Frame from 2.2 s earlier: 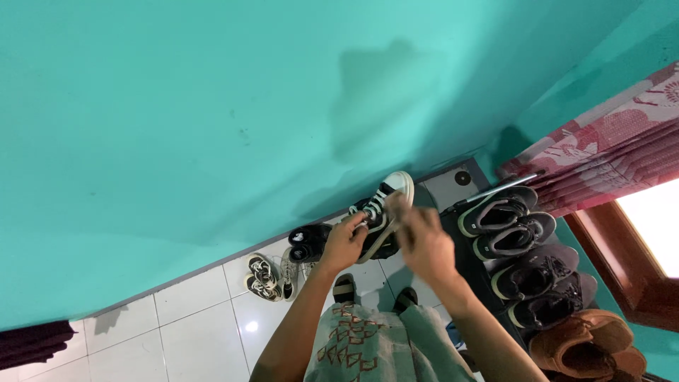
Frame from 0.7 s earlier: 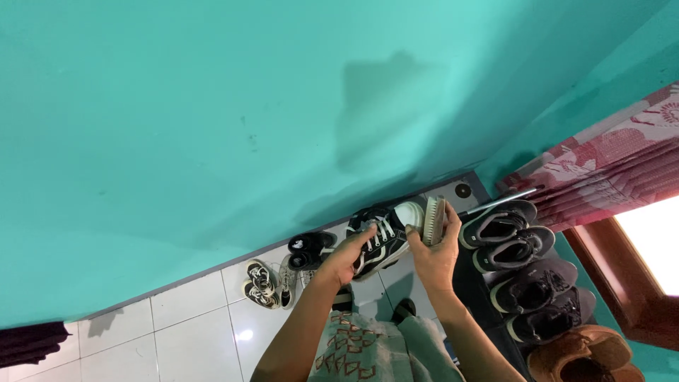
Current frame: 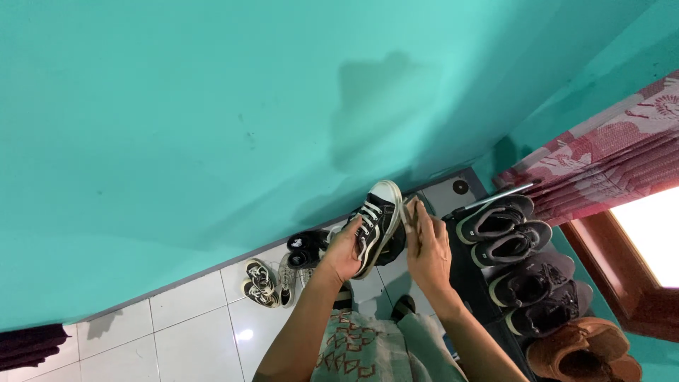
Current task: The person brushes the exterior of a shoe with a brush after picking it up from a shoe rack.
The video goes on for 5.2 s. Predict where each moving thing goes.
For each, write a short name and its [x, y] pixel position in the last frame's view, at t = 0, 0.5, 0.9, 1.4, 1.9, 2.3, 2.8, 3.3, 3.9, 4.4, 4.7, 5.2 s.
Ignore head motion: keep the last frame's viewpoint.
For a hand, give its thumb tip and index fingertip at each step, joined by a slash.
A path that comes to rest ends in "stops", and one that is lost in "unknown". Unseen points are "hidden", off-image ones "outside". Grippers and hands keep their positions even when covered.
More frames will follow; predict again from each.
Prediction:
black and white sneaker: [373, 225] [376, 218] [372, 224] [362, 227] [372, 225] [373, 224] [357, 229] [357, 234] [354, 234] [361, 230] [364, 221] [375, 223]
shoe brush: [413, 220] [373, 233] [400, 215] [414, 208] [408, 215] [414, 214] [381, 222] [410, 211] [390, 213] [409, 218] [399, 234] [411, 216]
left hand: [358, 218]/[374, 220] [351, 222]/[374, 222] [361, 224]/[365, 233] [360, 230]/[356, 259] [358, 226]/[363, 232] [346, 220]/[369, 227] [368, 243]/[367, 230] [361, 265]/[369, 247] [366, 260]/[373, 246] [362, 235]/[351, 259] [345, 222]/[357, 221] [356, 222]/[370, 220]
right hand: [409, 231]/[417, 204] [383, 247]/[383, 228] [401, 229]/[407, 203] [414, 223]/[422, 197] [406, 232]/[419, 204] [406, 227]/[423, 198] [388, 239]/[387, 214] [406, 230]/[409, 201] [393, 232]/[394, 203] [410, 227]/[423, 205] [399, 239]/[411, 215] [404, 233]/[416, 204]

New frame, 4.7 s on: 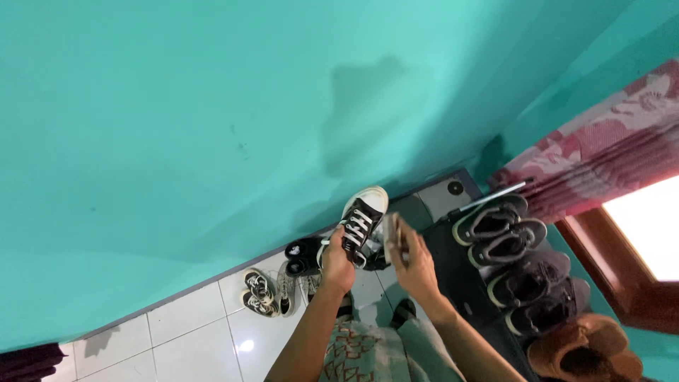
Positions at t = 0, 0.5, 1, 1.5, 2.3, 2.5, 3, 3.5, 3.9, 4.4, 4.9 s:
black and white sneaker: [358, 225] [369, 226] [352, 232] [348, 236] [354, 240] [367, 243] [386, 231] [370, 236] [366, 236] stops
shoe brush: [393, 237] [403, 218] [386, 221] [371, 226] [389, 230] [395, 236] [411, 237] [387, 233] [371, 238] [395, 215] [378, 233]
left hand: [339, 227]/[351, 225] [350, 226]/[364, 224] [360, 232]/[353, 242] [365, 253]/[370, 241] [365, 260]/[360, 251] [374, 247]/[372, 239] [395, 233]/[349, 204] [380, 257]/[380, 251] [374, 259]/[374, 259] [375, 275]/[370, 261] [373, 273]/[369, 253]
right hand: [393, 242]/[404, 217] [397, 236]/[408, 206] [393, 242]/[395, 211] [386, 246]/[377, 217] [398, 243]/[397, 216] [404, 240]/[395, 228] [406, 244]/[406, 228] [396, 249]/[397, 223] [387, 249]/[382, 227] [396, 232]/[397, 204] [384, 247]/[381, 223]

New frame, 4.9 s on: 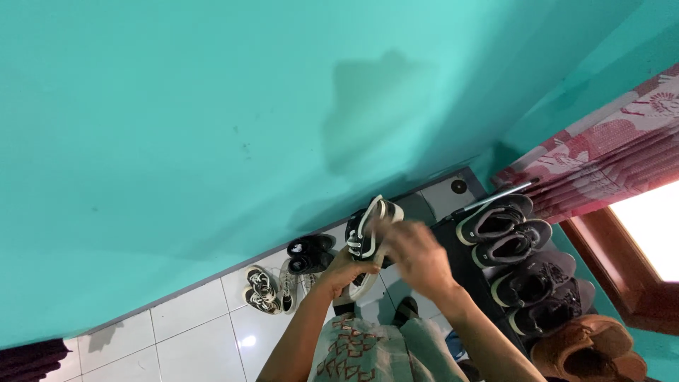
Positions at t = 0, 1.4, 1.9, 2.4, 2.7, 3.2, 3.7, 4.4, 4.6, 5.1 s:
black and white sneaker: [369, 239] [371, 245] [376, 250] [385, 235] [386, 235] [378, 231] [376, 236] [375, 234] [376, 233] [367, 236]
shoe brush: [382, 231] [394, 222] [415, 229] [420, 224] [408, 230] [405, 228] [397, 235] [396, 230] [392, 230] [391, 236]
left hand: [377, 271]/[372, 251] [374, 280]/[364, 249] [363, 290]/[371, 266] [384, 252]/[346, 218] [386, 236]/[385, 233] [381, 242]/[381, 228] [374, 242]/[367, 240] [366, 240]/[363, 240] [363, 245]/[360, 240] [353, 231]/[349, 238]
right hand: [388, 246]/[385, 221] [404, 241]/[403, 214] [398, 259]/[413, 209] [399, 251]/[424, 203] [392, 255]/[416, 209] [407, 233]/[411, 212] [402, 244]/[405, 220] [397, 245]/[401, 222] [395, 240]/[399, 217] [391, 250]/[397, 228]

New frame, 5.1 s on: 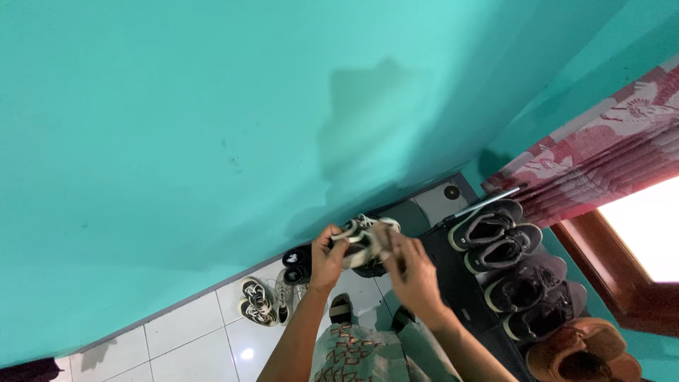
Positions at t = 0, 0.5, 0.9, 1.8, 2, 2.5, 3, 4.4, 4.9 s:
black and white sneaker: [361, 242] [360, 236] [354, 241] [365, 247] [365, 246] [365, 247] [368, 239] [371, 224] [381, 210]
shoe brush: [384, 242] [366, 255] [376, 244] [388, 236] [387, 235] [404, 235] [390, 246] [397, 238] [416, 224]
left hand: [347, 238]/[343, 244] [336, 233]/[331, 241] [341, 240]/[329, 251] [359, 254]/[346, 257] [355, 254]/[339, 257] [353, 255]/[342, 259] [389, 282]/[373, 285] [371, 246]/[362, 194] [387, 236]/[363, 181]
right hand: [385, 256]/[389, 234] [374, 268]/[377, 251] [382, 258]/[385, 235] [393, 248]/[392, 226] [392, 246]/[394, 224] [401, 244]/[410, 220] [378, 256]/[385, 243] [386, 234]/[383, 227] [405, 224]/[407, 215]

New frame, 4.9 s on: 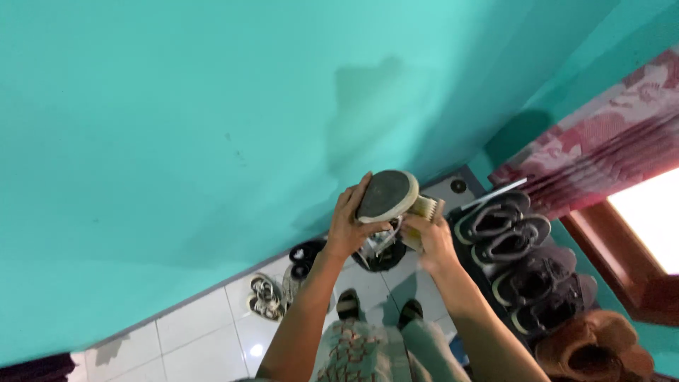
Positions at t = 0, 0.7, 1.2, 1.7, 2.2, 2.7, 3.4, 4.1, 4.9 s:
black and white sneaker: [386, 204] [397, 201] [391, 205] [370, 210] [376, 214] [373, 229] [403, 194] [402, 198] [371, 207]
shoe brush: [421, 218] [425, 214] [425, 216] [420, 225] [411, 267] hidden hidden hidden [423, 231]
left hand: [392, 228]/[367, 174] [397, 227]/[372, 174] [398, 231]/[373, 202] [384, 218]/[357, 213] [371, 211]/[369, 205] [366, 214]/[381, 221] [391, 221]/[393, 219] [374, 191]/[389, 191] [363, 194]/[374, 194]
right hand: [410, 218]/[412, 208] [413, 216]/[419, 205] [413, 217]/[419, 210] [414, 229]/[423, 215] [394, 235]/[395, 235] [393, 227]/[393, 214] [407, 218]/[413, 210] [399, 229]/[399, 218] [408, 226]/[425, 200]

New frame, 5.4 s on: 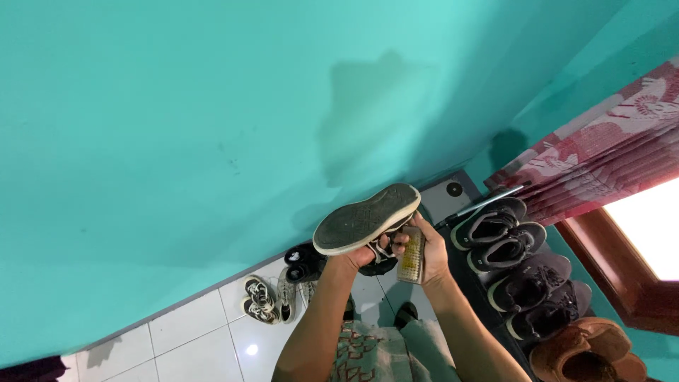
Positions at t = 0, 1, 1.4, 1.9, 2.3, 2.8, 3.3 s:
black and white sneaker: [368, 222] [369, 236] [391, 240] [394, 283] [414, 305] [416, 330] [396, 334]
shoe brush: [412, 255] [405, 246] [400, 298] [392, 361] outside outside outside
left hand: [361, 210]/[376, 212] [365, 230]/[375, 227] [368, 256]/[383, 259] [377, 283]/[377, 273] [403, 311]/[403, 301] [404, 352]/[400, 307] [385, 352]/[384, 317]
right hand: [417, 217]/[405, 220] [396, 262]/[413, 221] [398, 275]/[407, 255] [387, 320]/[379, 326] [405, 337]/[394, 345] [404, 364]/[396, 372] outside/[410, 381]

